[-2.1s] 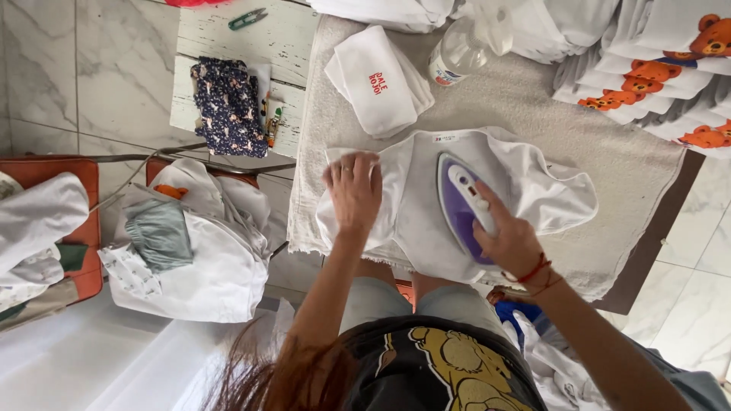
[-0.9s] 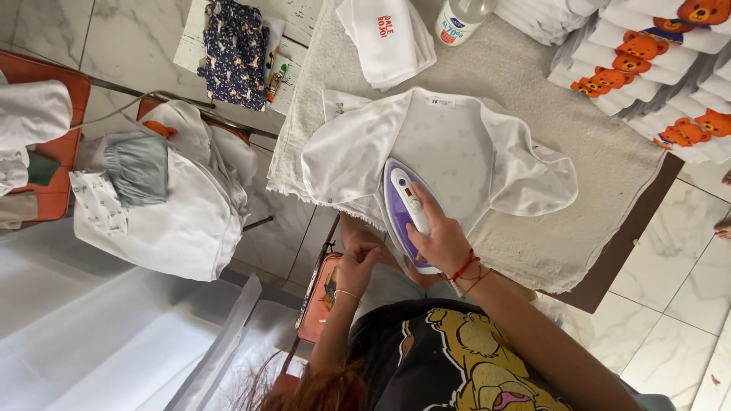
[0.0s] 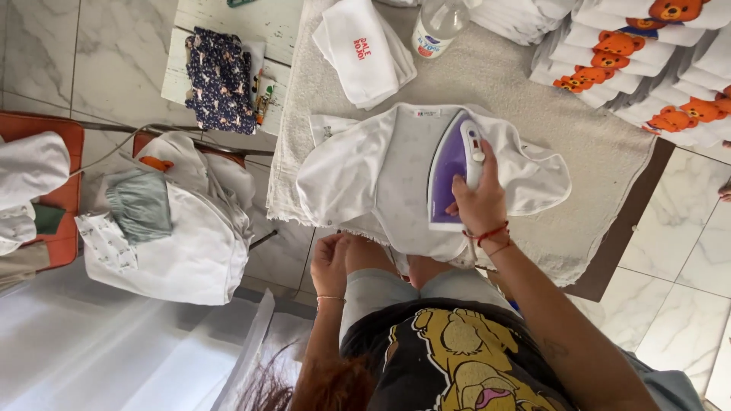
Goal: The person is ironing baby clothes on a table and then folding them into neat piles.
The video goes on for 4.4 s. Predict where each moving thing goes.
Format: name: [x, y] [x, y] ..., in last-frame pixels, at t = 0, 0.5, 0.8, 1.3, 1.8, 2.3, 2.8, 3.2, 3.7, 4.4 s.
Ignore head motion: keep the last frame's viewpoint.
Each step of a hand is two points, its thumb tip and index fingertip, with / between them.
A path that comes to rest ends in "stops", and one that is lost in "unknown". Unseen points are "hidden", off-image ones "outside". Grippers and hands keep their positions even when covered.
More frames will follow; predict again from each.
purple and white steam iron: [459, 171] [439, 176] [416, 182] [536, 212] [576, 217] [541, 206] [414, 158] [436, 174] [415, 197] [396, 188]
white patterned baby bodysuit: [420, 178] [418, 172] [436, 170] [434, 173] [444, 173] [437, 170] [439, 170] [428, 162] stops
left hand: [344, 240]/[343, 239] [315, 190]/[290, 175] [319, 187]/[309, 190] [473, 214]/[468, 187] [399, 226]/[411, 214] [374, 217]/[384, 218] [377, 122]/[365, 117] [378, 131]/[367, 119] [367, 117]/[358, 118] [367, 118]/[357, 120]
right hand: [457, 179]/[483, 140] [432, 175]/[466, 148] [413, 188]/[434, 149] [535, 226]/[570, 187] [583, 222]/[619, 195] [543, 224]/[574, 179] [409, 162]/[418, 125] [427, 184]/[437, 147] [412, 217]/[409, 179] [383, 205]/[382, 167]

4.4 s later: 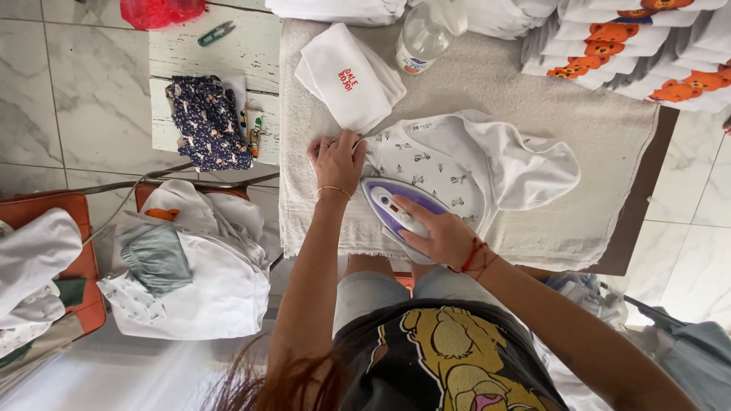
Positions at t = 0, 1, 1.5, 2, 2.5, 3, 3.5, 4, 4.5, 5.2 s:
purple and white steam iron: [408, 213] [503, 238] [620, 212] [621, 206] [621, 206] [621, 206] [617, 205] [487, 215] [463, 195] [434, 180]
white patterned baby bodysuit: [432, 180] [441, 193] [441, 188] [455, 193] [441, 196] [444, 189] [449, 191] [442, 186] [432, 181] [431, 189]
left hand: [364, 144]/[354, 147] [366, 151]/[367, 152] [484, 234]/[468, 227] [342, 232]/[336, 241] [405, 214]/[406, 212] [422, 232]/[417, 224] [499, 188]/[478, 152] [445, 129]/[436, 120] [388, 187]/[404, 174] [362, 224]/[370, 213]
right hand: [400, 235]/[391, 198] [500, 250]/[500, 209] [636, 212]/[652, 187] [541, 151]/[545, 149] [436, 200]/[445, 203] [490, 222]/[484, 214] [626, 206]/[667, 199] [497, 222]/[511, 187] [464, 200]/[479, 170] [449, 173]/[470, 157]

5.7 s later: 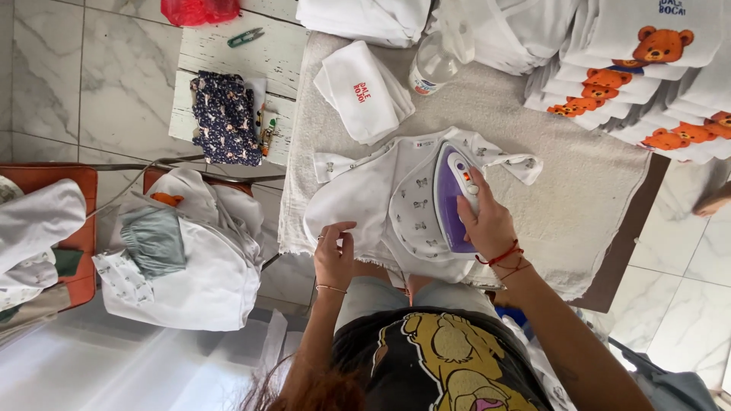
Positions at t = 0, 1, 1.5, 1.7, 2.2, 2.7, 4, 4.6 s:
purple and white steam iron: [458, 200] [438, 222] [431, 211] [442, 237] [430, 214] [451, 227] [517, 247] [577, 240]
left hand: [346, 236]/[354, 229] [391, 254]/[386, 254] [390, 265]/[386, 264] [388, 265]/[384, 263] [378, 266]/[375, 264] [381, 265]/[378, 263] [387, 258]/[384, 258] [317, 253]/[302, 251]
right hand: [460, 200]/[470, 171] [443, 240]/[424, 215] [436, 228]/[414, 205] [447, 259]/[418, 251] [436, 232]/[411, 212] [465, 251]/[429, 253] [516, 276]/[484, 260] [579, 236]/[584, 209]

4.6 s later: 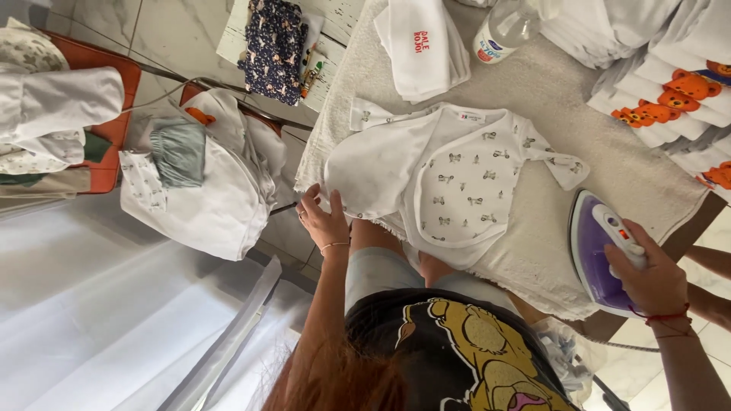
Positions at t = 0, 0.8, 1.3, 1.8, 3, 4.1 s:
purple and white steam iron: [607, 253] [628, 231] [628, 231] [635, 222] [645, 215] [619, 177]
left hand: [335, 194]/[320, 190] [390, 176]/[396, 165] [519, 174]/[543, 140] [535, 157]/[568, 134] [357, 156]/[341, 154] [361, 109]/[354, 117]
right hand: [611, 250]/[625, 224] [555, 173]/[570, 151] [637, 184]/[621, 178] [639, 218]/[664, 197] [657, 195]/[682, 190] [415, 116]/[415, 112]

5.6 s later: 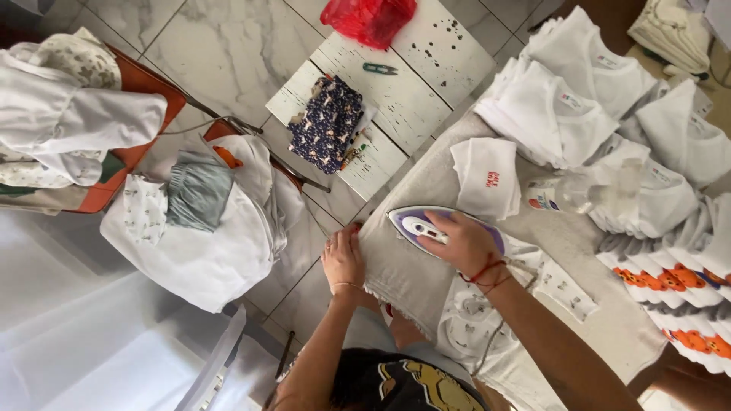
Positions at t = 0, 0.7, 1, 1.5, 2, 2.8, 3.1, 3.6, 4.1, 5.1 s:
purple and white steam iron: [443, 233] [427, 229] [430, 213] [593, 367] [609, 390] stops
left hand: [355, 236]/[354, 232] [348, 236]/[348, 243] [352, 237]/[351, 243] [428, 296]/[434, 297] [502, 336]/[503, 307] [497, 325]/[497, 320] [407, 298]/[392, 295] [392, 279]/[381, 289] [420, 255]/[414, 243] [520, 322]/[516, 317]
right hand: [422, 237]/[425, 214] [405, 235]/[411, 210] [402, 202]/[421, 185] [607, 352]/[613, 345] [612, 373]/[643, 366] outside outside [466, 286]/[465, 274] [510, 305]/[508, 305] [535, 293]/[545, 290]

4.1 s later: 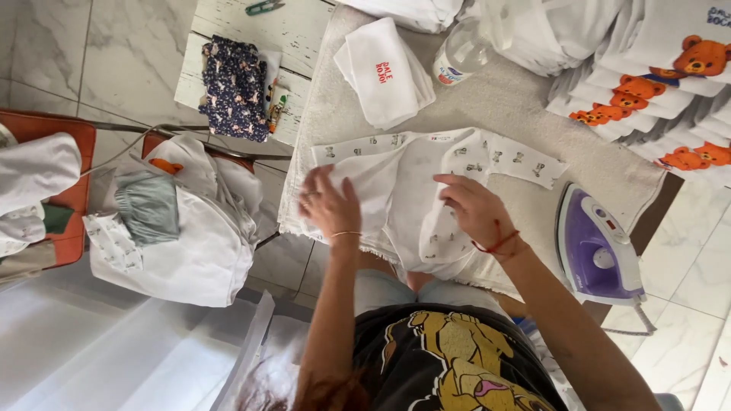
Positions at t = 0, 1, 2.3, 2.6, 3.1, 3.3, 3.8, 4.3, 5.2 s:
white patterned baby bodysuit: [432, 202] [445, 194] [442, 195] [441, 195] [447, 196] [445, 198] [442, 175] [440, 177] [436, 174]
left hand: [346, 182]/[331, 172] [474, 211]/[470, 207] [477, 174]/[472, 170] [477, 170]/[473, 171] [406, 146]/[401, 134] [403, 142]/[400, 137] [425, 215]/[427, 214] [418, 227]/[419, 227] [421, 231]/[414, 230]
right hand: [441, 197]/[440, 198] [477, 174]/[488, 167] [486, 181]/[489, 180] [483, 179]/[487, 176] [486, 169]/[492, 165] [496, 145]/[516, 122] [445, 260]/[451, 253] [438, 262]/[442, 258] [439, 228]/[441, 228]

